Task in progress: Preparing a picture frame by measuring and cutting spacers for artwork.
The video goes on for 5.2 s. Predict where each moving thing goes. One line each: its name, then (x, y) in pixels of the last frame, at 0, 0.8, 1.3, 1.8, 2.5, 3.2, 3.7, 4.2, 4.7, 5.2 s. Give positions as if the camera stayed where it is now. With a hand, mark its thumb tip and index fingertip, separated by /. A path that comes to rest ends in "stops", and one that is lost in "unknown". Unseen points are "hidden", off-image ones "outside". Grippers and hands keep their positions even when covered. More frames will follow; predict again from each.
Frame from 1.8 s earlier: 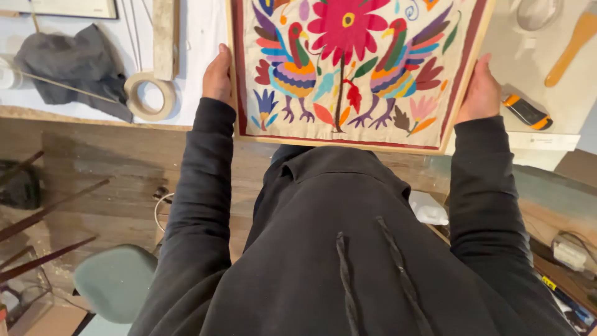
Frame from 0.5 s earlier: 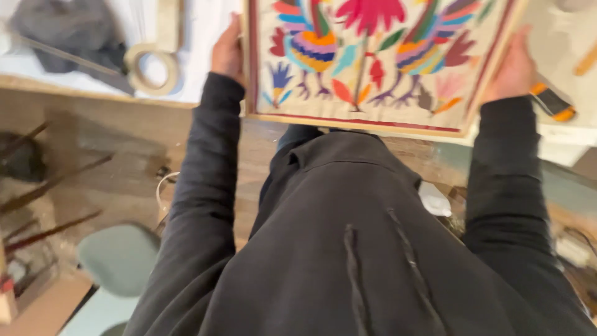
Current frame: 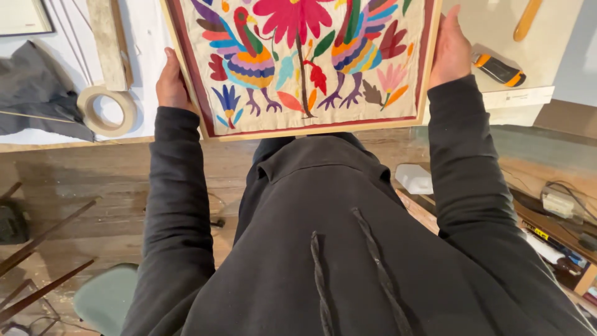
large wood-framed bird and flower embroidery: (298, 37) (285, 36) (287, 30) (294, 15) (304, 7) (350, 10) (373, 8) (376, 42) (277, 37) outside
left hand: (166, 49)/(190, 42) (156, 53)/(178, 37) (134, 45)/(159, 25) (138, 21)/(160, 6) (150, 14)/(164, 4) outside outside outside outside outside
right hand: (462, 10)/(421, 4) (467, 45)/(443, 10) (462, 28)/(438, 6) outside (461, 21)/(436, 14) (476, 77)/(454, 65) (475, 90)/(457, 74) (477, 135)/(469, 112) (410, 98)/(399, 86) outside

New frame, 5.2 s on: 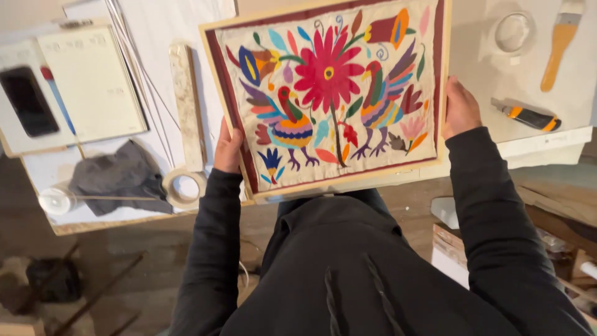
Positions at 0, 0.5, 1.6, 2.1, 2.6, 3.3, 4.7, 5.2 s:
large wood-framed bird and flower embroidery: (333, 98) (343, 49) (338, 42) stops
small embroidery on turquoise mat: hidden outside outside outside outside outside (132, 29) outside
left hand: (236, 130)/(235, 106) (234, 67)/(231, 54) (215, 49)/(208, 35) (214, 47)/(206, 32) (216, 50)/(211, 37) outside (57, 61)/(57, 48) (244, 111)/(238, 105)
right hand: (454, 79)/(436, 75) (459, 43)/(439, 44) outside unknown

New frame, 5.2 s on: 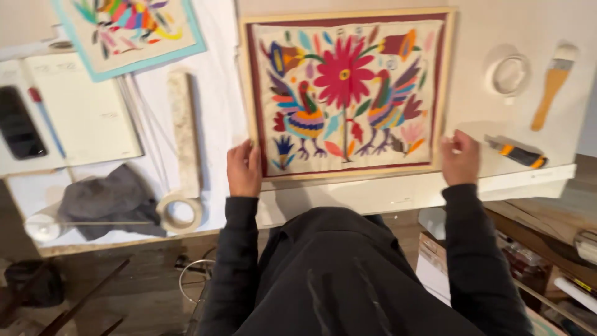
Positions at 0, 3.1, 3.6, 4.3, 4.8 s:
left hand: (253, 151)/(247, 144) (200, 185)/(199, 176) (15, 284)/(21, 261) (124, 105)/(134, 99) (85, 61)/(99, 64)

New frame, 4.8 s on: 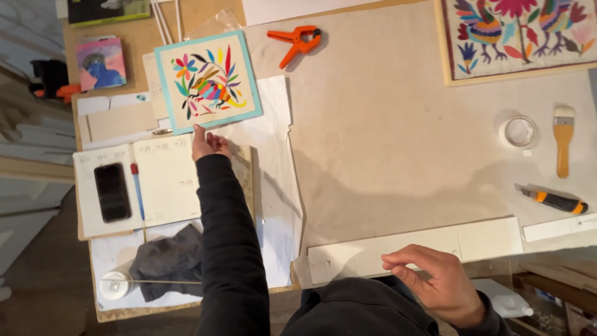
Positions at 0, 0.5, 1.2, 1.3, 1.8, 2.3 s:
small embroidery on turquoise mat: (209, 82) (211, 76) (203, 72) (212, 72) (357, 155) (386, 159)
left hand: (195, 125)/(203, 128) (180, 107)/(163, 107) (163, 115)/(155, 103) (172, 119)/(157, 106) (314, 205)/(311, 187) (357, 217)/(345, 186)
right hand: (393, 268)/(386, 258) (347, 190)/(343, 180) (258, 91)/(259, 82) (269, 93)/(266, 83) (413, 184)/(408, 173) (443, 185)/(436, 175)

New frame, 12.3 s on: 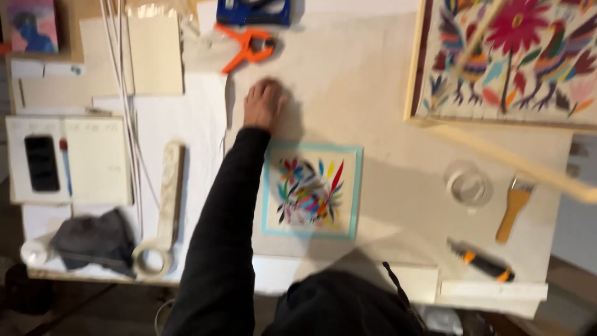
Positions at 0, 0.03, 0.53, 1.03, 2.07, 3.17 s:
small empty wooden frame: (527, 84) (503, 90) (297, 210) (291, 208) (290, 213) (288, 207)
left hand: (283, 102)/(277, 90) (281, 103)/(274, 91) (228, 241)/(235, 222) (236, 225)/(238, 216) (247, 230)/(241, 218) (239, 217)/(239, 204)
right hand: (573, 170)/(563, 159) (573, 170)/(563, 159) (348, 220)/(347, 211) (345, 215)/(338, 212) unknown

